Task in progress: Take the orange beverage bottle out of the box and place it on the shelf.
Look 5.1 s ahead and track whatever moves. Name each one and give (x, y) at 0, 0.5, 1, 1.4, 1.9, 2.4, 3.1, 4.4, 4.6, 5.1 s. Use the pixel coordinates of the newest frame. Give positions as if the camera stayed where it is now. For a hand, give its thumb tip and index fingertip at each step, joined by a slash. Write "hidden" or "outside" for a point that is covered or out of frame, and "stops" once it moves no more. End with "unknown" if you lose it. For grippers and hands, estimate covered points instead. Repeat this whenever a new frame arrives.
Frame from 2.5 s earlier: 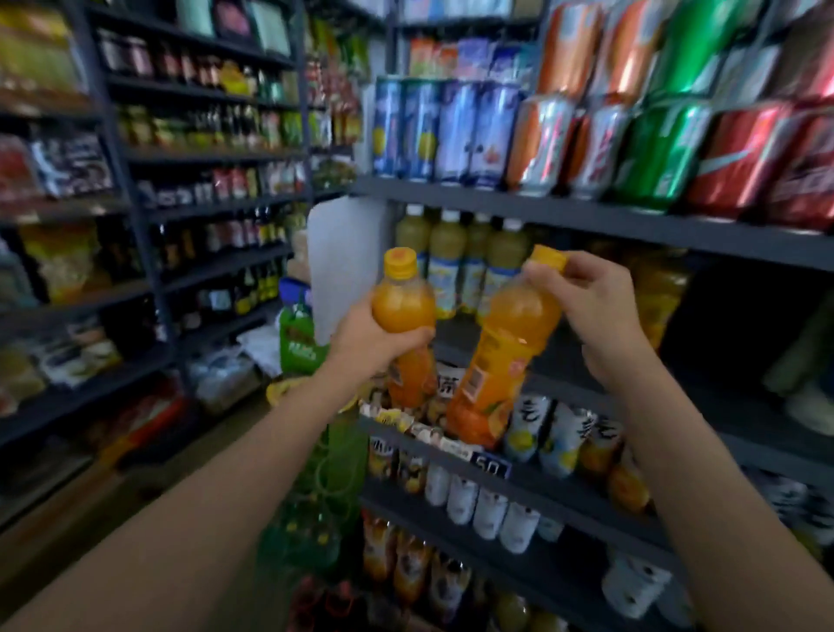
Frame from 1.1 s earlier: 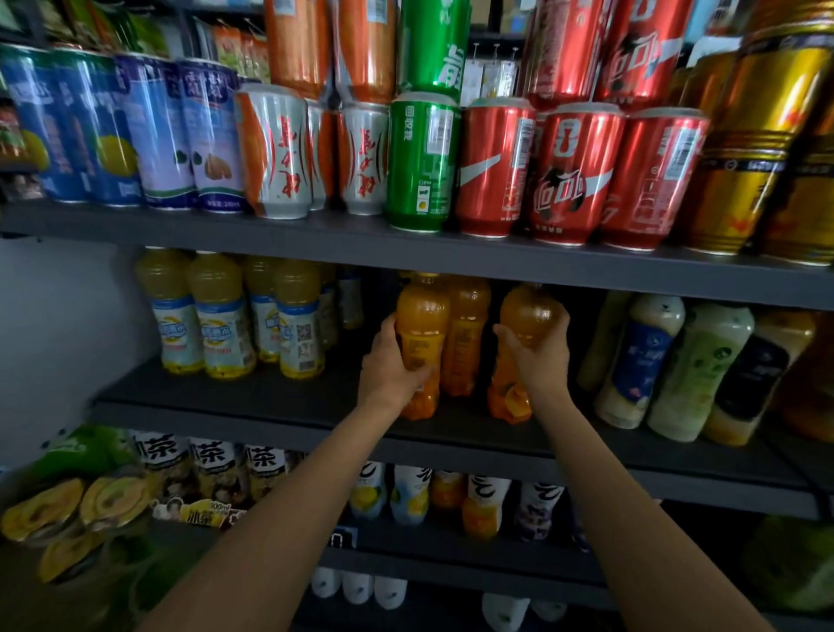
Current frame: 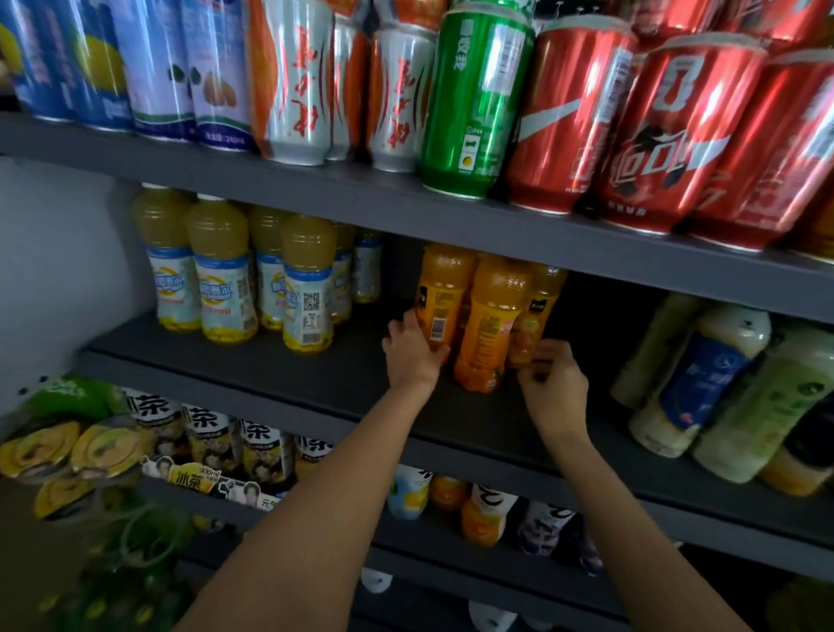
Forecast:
orange juice bottle: hidden hidden outside outside outside outside outside (431, 331) (430, 331) (441, 332)
orange juice bottle: hidden hidden outside outside outside outside outside (550, 365) (538, 356) (539, 326)
left hand: (446, 343)/(414, 307) (88, 626)/(86, 594) outside outside outside outside outside (451, 353)/(415, 307) (438, 380)/(411, 324) (440, 386)/(417, 329)
right hand: (527, 370)/(534, 349) (206, 523)/(207, 485) outside outside outside outside outside (515, 364)/(584, 298) (499, 408)/(533, 385) (512, 362)/(547, 351)

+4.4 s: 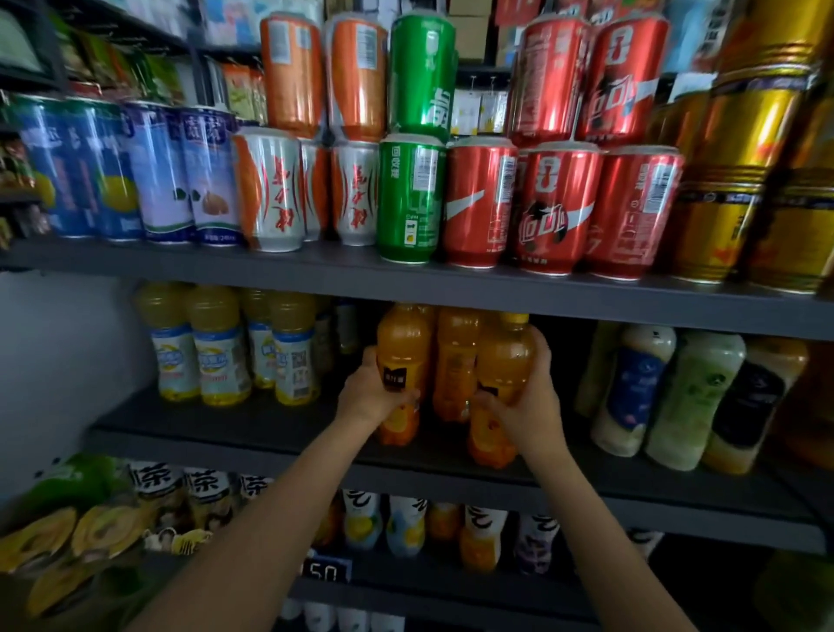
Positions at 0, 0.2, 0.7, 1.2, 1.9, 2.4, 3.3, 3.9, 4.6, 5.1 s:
orange juice bottle: (403, 371) (402, 371) (411, 371) (476, 372) (459, 354) stops
orange juice bottle: (500, 387) (496, 382) (497, 355) (516, 350) stops
left hand: (423, 389)/(389, 353) (415, 414)/(387, 368) (418, 419)/(393, 372) (484, 417)/(458, 370) (292, 521)/(293, 499) outside outside outside outside outside/(30, 579)
right hand: (476, 391)/(524, 329) (472, 432)/(499, 408) (481, 391)/(510, 378) (505, 408)/(515, 382) (373, 456)/(378, 428) outside outside outside outside (138, 626)/(180, 571)

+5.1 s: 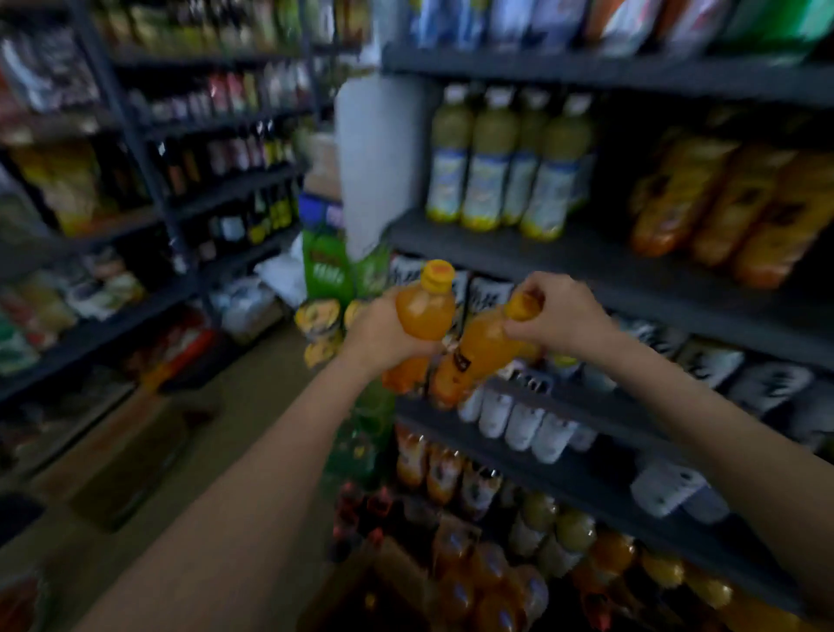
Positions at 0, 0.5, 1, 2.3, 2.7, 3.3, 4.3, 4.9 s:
orange juice bottle: (420, 323) (699, 203) (721, 194) (760, 174) stops
orange juice bottle: (480, 349) outside (809, 215) outside stops
orange juice bottle: (367, 602) (367, 602) (367, 602) (367, 602) (367, 602) (367, 602) (367, 602) (361, 627)
left hand: (445, 344)/(417, 293) (718, 224)/(663, 192) (710, 224)/(674, 186) (641, 255)/(642, 237) (321, 552)/(314, 546) outside outside/(298, 624) (338, 630)/(303, 617)
right hand: (500, 327)/(516, 307) outside (743, 233)/outside (749, 279)/(777, 263) (466, 462)/(465, 437) outside (350, 591)/(349, 595) (362, 612)/(365, 602)

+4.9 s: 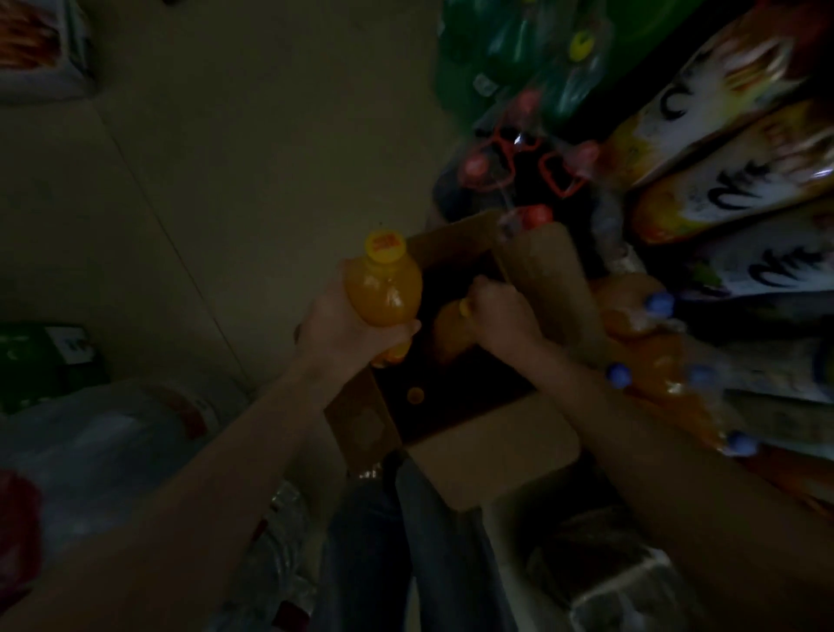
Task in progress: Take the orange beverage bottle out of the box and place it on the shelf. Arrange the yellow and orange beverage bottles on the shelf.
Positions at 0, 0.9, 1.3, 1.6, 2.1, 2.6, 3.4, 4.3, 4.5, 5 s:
orange juice bottle: (416, 396) (416, 396) (416, 396) (416, 396) (416, 396) (416, 396) (416, 396) (526, 336) hidden hidden

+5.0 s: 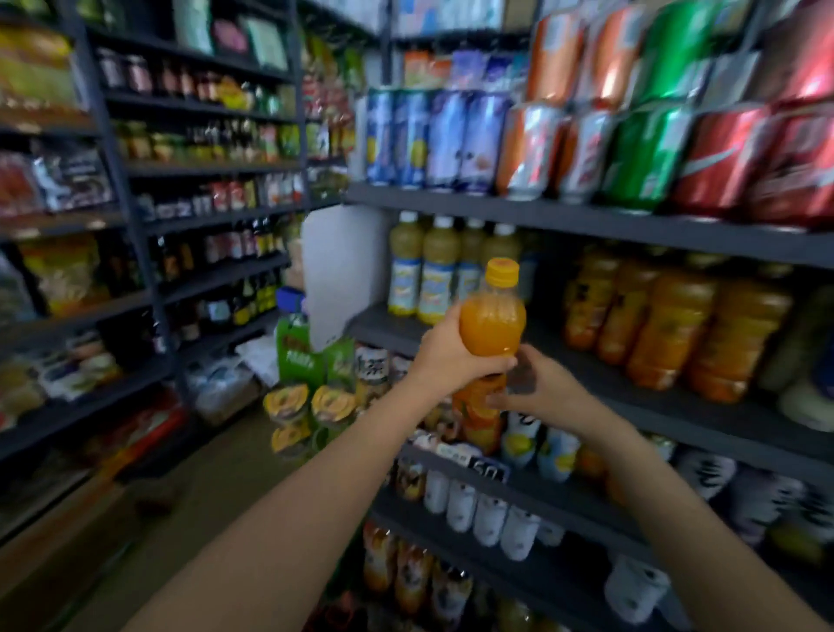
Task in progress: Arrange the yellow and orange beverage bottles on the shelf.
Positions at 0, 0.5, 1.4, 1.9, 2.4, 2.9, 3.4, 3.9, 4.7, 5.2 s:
orange juice bottle: (490, 345) (627, 320) (613, 319) stops
yellow drink bottle with blue label: (405, 266) (405, 266) (405, 266) (405, 266) (401, 266) (398, 268) (387, 265) (382, 265) stops
yellow drink bottle with blue label: (438, 271) (438, 271) (438, 271) (438, 271) (434, 275) (452, 280) (470, 283) (484, 285) stops
yellow drink bottle with blue label: hidden hidden hidden hidden hidden (427, 262) (427, 262) (427, 262) (440, 267) (443, 271)
left hand: (514, 355)/(478, 302) (647, 328)/(611, 288) (629, 342)/(597, 314) (493, 319)/(482, 299) (411, 281)/(393, 267) (405, 282)/(391, 271) (394, 285)/(378, 273) (389, 283)/(375, 271) (382, 285)/(368, 272) (383, 284)/(367, 272)
right hand: (472, 400)/(488, 354) (604, 357)/(619, 335) (633, 370)/(672, 360) (553, 343)/(567, 313) (423, 293)/(451, 280) (431, 298)/(464, 293) (445, 300)/(479, 297) (418, 290)/(439, 274) (423, 285)/(448, 282) (411, 284)/(428, 262)

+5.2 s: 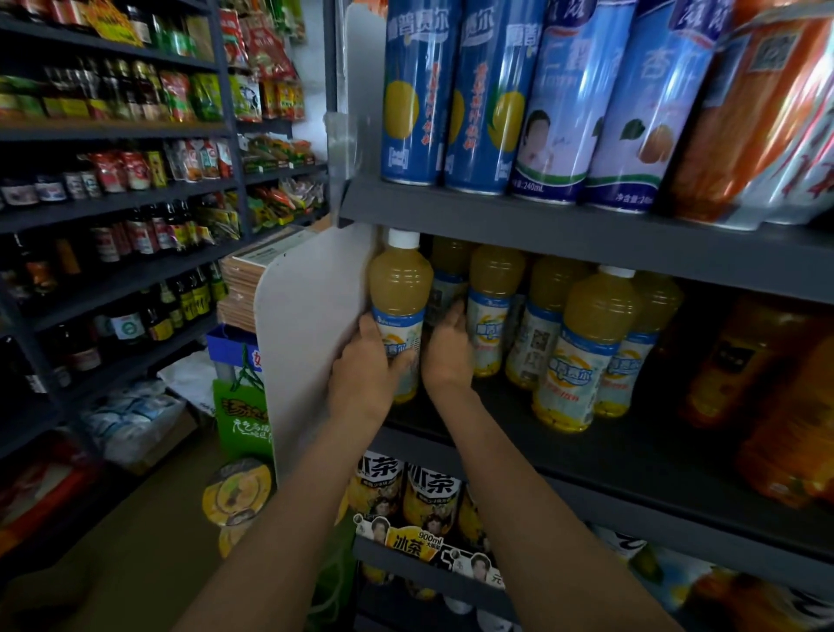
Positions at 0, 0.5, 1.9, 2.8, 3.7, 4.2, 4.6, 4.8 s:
yellow drink bottle with blue label: (399, 317) (396, 317) (419, 312) stops
yellow drink bottle with blue label: (586, 349) (586, 349) (586, 349) (586, 349) (496, 331) (474, 325) stops
yellow drink bottle with blue label: (491, 310) (491, 310) (488, 310) (480, 307) (473, 296) hidden hidden hidden
yellow drink bottle with blue label: (447, 287) (440, 282) (450, 263) hidden hidden hidden hidden hidden
left hand: (409, 348)/(375, 324) (406, 351)/(374, 317) (432, 368)/(397, 323) (428, 370)/(404, 325) (435, 371)/(392, 339) (433, 369)/(392, 347) (485, 372)/(446, 336) (481, 376)/(442, 336)
right hand: (441, 331)/(465, 295) (430, 314)/(448, 309) (463, 347)/(491, 334) (457, 347)/(494, 326) (469, 367)/(505, 334) (451, 359)/(486, 334) (522, 355)/(562, 328) (515, 357)/(560, 336)

